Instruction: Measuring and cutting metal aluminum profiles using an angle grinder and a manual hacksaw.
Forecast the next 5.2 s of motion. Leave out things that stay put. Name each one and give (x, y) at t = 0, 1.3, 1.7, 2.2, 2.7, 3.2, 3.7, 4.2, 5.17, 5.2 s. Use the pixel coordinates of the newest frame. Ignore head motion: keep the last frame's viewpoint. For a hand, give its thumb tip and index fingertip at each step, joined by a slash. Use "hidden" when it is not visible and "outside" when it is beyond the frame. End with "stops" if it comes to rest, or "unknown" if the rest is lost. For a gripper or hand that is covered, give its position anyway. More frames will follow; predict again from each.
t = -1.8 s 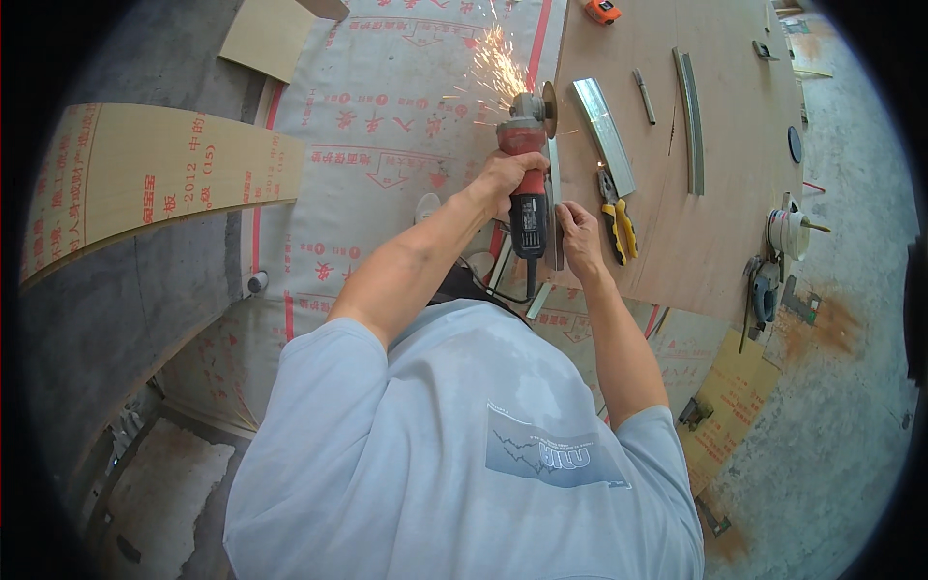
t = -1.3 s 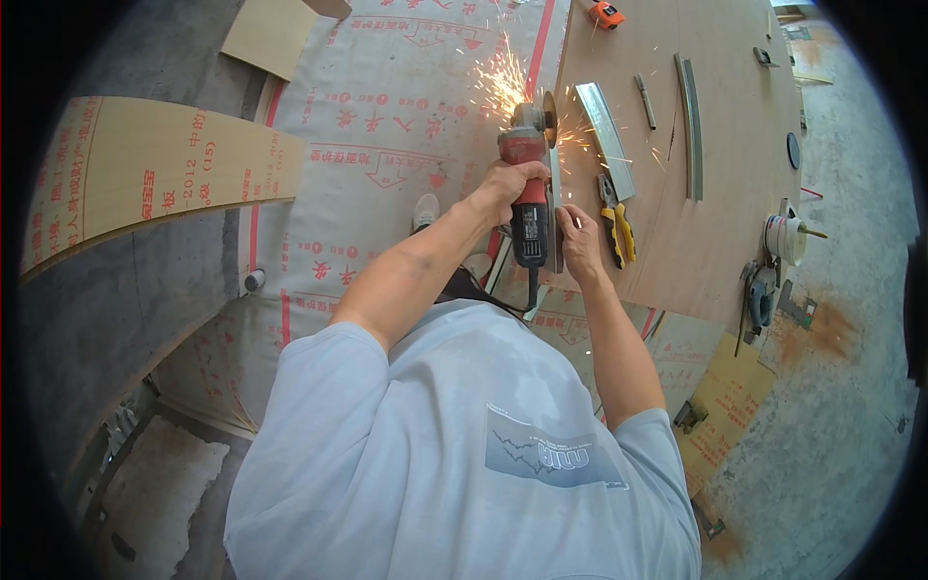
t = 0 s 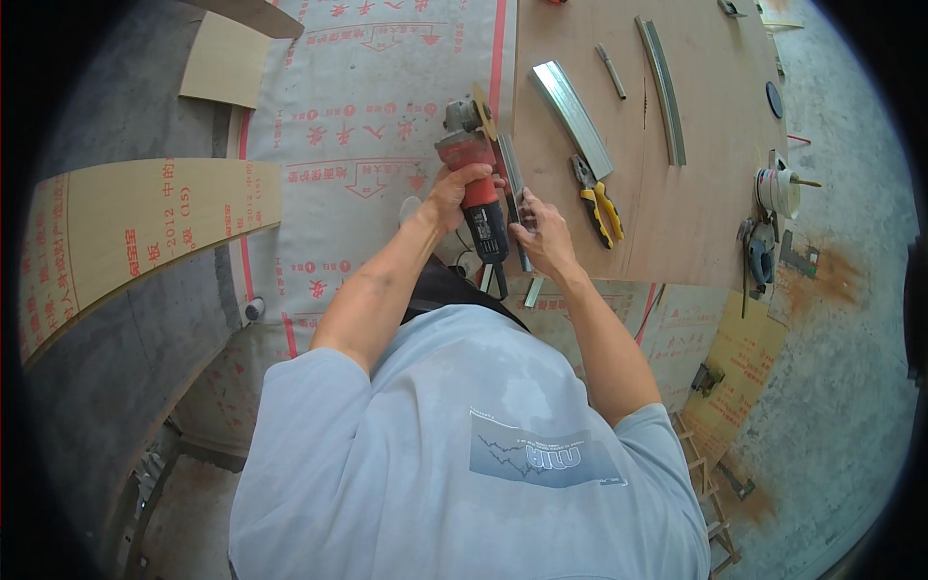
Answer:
red and black angle grinder: (474, 174) (475, 176) (476, 181) (476, 184) (458, 175) (429, 167) (423, 171) (450, 168) (482, 171) (482, 171)
short metal channel profile: (516, 200) (512, 202) (514, 203) (513, 200) (630, 170) (649, 208) stops
short metal channel profile: (574, 119) (574, 119) (574, 119) (574, 119) (574, 119) (573, 112) (566, 104) (532, 163) (529, 187) (530, 187)
left hand: (488, 170)/(488, 162) (489, 167)/(490, 165) (488, 172)/(490, 169) (486, 176)/(488, 172) (471, 173)/(477, 151) (434, 159)/(442, 154) (429, 162)/(440, 157) (459, 152)/(469, 161) (503, 154)/(500, 158) (504, 153)/(501, 158)
right hand: (513, 227)/(525, 191) (512, 228)/(523, 193) (512, 228)/(523, 193) (511, 227)/(523, 190) (616, 208)/(640, 181) (568, 143)/(583, 128) (570, 132)/(585, 116) (538, 180)/(541, 191) (536, 182)/(532, 188) (536, 183)/(532, 188)

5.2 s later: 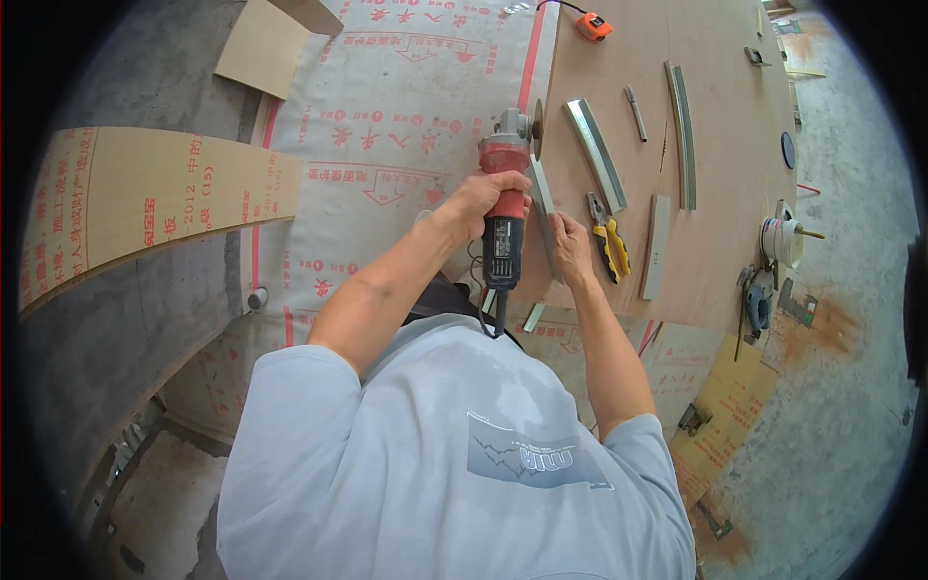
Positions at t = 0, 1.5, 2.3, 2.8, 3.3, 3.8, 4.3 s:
left hand: (527, 182)/(524, 186) (534, 184)/(532, 181) (532, 183)/(531, 183) (510, 189)/(511, 184) (511, 196)/(512, 195) stops
right hand: (553, 212)/(547, 217) (549, 215)/(543, 219) (554, 214)/(551, 212) (535, 242)/(554, 211) stops

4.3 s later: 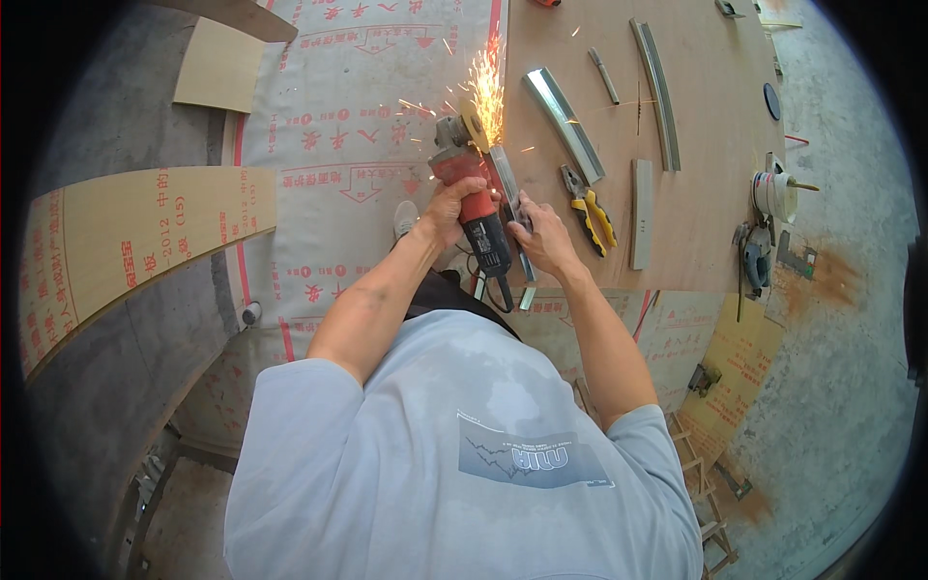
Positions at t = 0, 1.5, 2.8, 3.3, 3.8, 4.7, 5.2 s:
red and black angle grinder: (473, 193) (455, 200) (470, 191) (463, 187) (442, 192) (467, 190) (476, 189)
short metal channel profile: (513, 210) (636, 192) (636, 207) stops
short shiny metal channel profile: (567, 125) (567, 125) (523, 195) (553, 194) (538, 188) (520, 198) (523, 201)
left hand: (480, 182)/(487, 181) (465, 190)/(469, 173) (486, 172)/(484, 174) (481, 167)/(478, 169) (455, 168)/(457, 173) (480, 171)/(478, 174) (495, 170)/(494, 174)
right hand: (513, 225)/(523, 193) (609, 183)/(627, 162) (530, 204)/(526, 202) (547, 205)/(551, 193) (555, 194)/(544, 189) (522, 187)/(519, 191) (522, 186)/(519, 191)

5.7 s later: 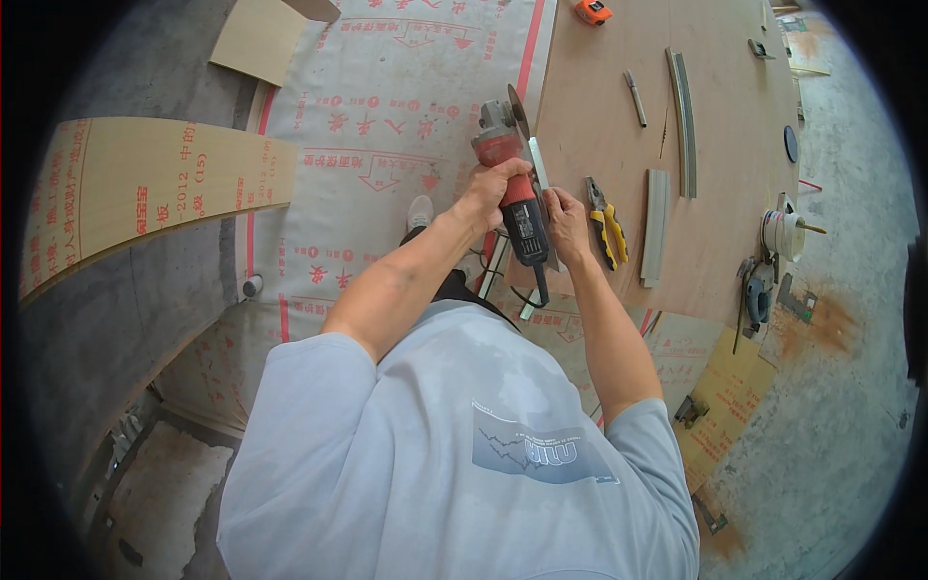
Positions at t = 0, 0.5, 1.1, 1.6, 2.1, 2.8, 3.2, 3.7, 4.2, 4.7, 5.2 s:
red and black angle grinder: (512, 180) (511, 179) (515, 187) (504, 175) (500, 183) (506, 185) (506, 190) (504, 195) (533, 192) (634, 271) (710, 279)
short shiny metal channel profile: (545, 200) (545, 200) (545, 203) (547, 200) (537, 214) (537, 212) (539, 212) (536, 212) (564, 214) stops
left hand: (527, 164)/(524, 163) (528, 164)/(526, 163) (531, 173)/(528, 170) (520, 161)/(521, 162) (514, 174)/(519, 167) (520, 173)/(521, 174) (520, 179)/(519, 176) (518, 186)/(518, 183) (544, 187)/(553, 179) (650, 270)/(646, 269) (718, 284)/(712, 275)
right hand: (546, 189)/(539, 198) (546, 190)/(539, 198) (545, 191)/(536, 194) (551, 194)/(560, 180) (533, 224)/(550, 191) (531, 225)/(547, 192) (529, 225)/(545, 191) (528, 224)/(546, 191) (527, 297)/(509, 296) (583, 350)/(576, 335) (678, 298)/(687, 291)

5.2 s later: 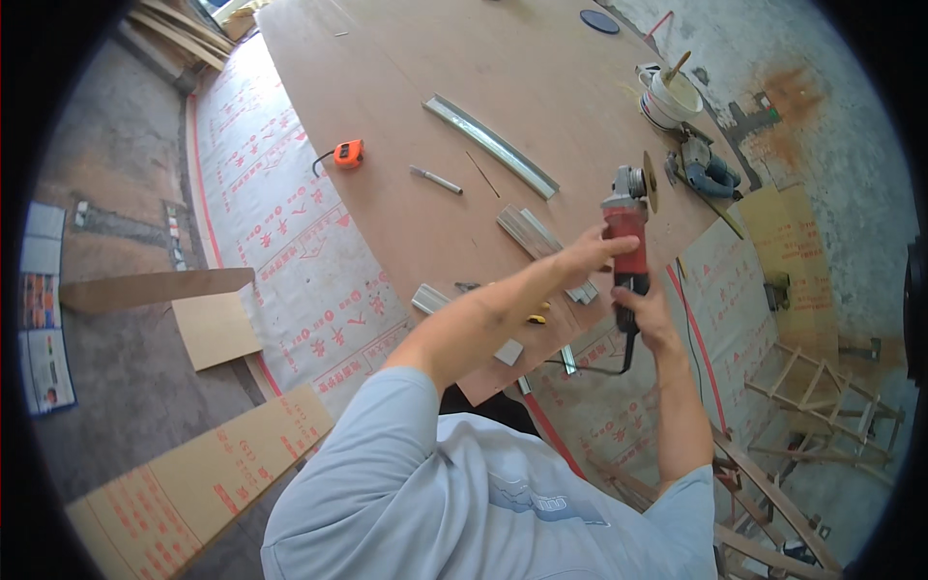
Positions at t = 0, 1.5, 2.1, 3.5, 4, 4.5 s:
long metal channel profile: (494, 144) (441, 323) (446, 322) hidden hidden hidden
yellow-handled pliers: (531, 313) (510, 270) (528, 274) hidden hidden hidden
left hand: (635, 244)/(630, 235) (417, 290)/(422, 288) (376, 163)/(381, 142) (697, 436)/(694, 432) (764, 339)/(760, 341) (820, 308)/(813, 311)
right hand: (614, 292)/(622, 272) (514, 264)/(523, 259) (462, 204)/(470, 196) (714, 420)/(716, 420) (790, 339)/(782, 337) (825, 304)/(819, 301)

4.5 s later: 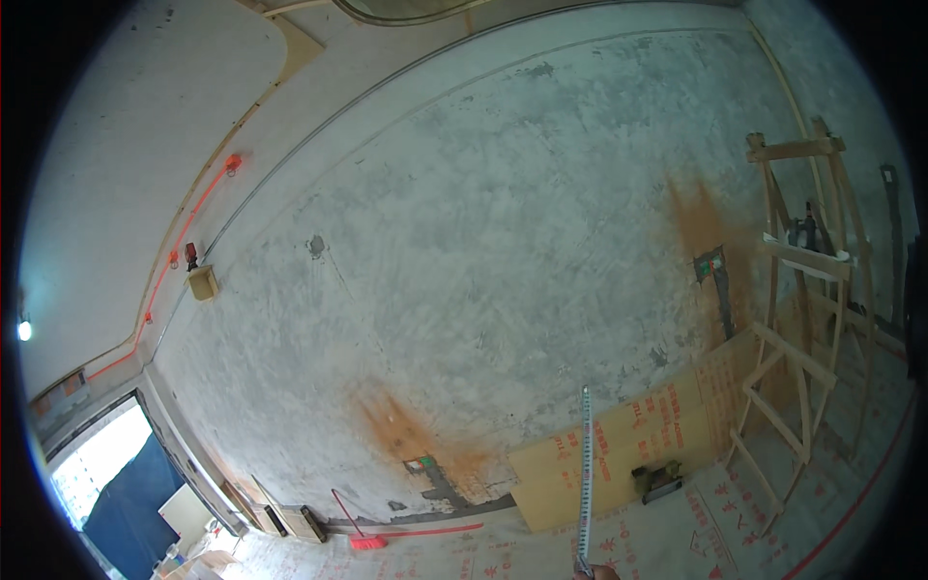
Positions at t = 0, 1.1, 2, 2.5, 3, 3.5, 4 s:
orange tape measure: hidden (560, 375) (531, 288) (513, 259) (600, 119) (523, 63) (478, 23)
left hand: outside (547, 361)/(548, 367) (521, 258)/(517, 272) (519, 205)/(517, 212) (603, 76)/(609, 83) (558, 48)/(550, 46) (526, 23)/(513, 16)
right hand: (573, 575)/outside (544, 290)/(543, 301) (682, 436)/(683, 432) (650, 431)/(649, 435) (616, 448)/(614, 444) (627, 468)/(626, 469) (633, 476)/(629, 477)

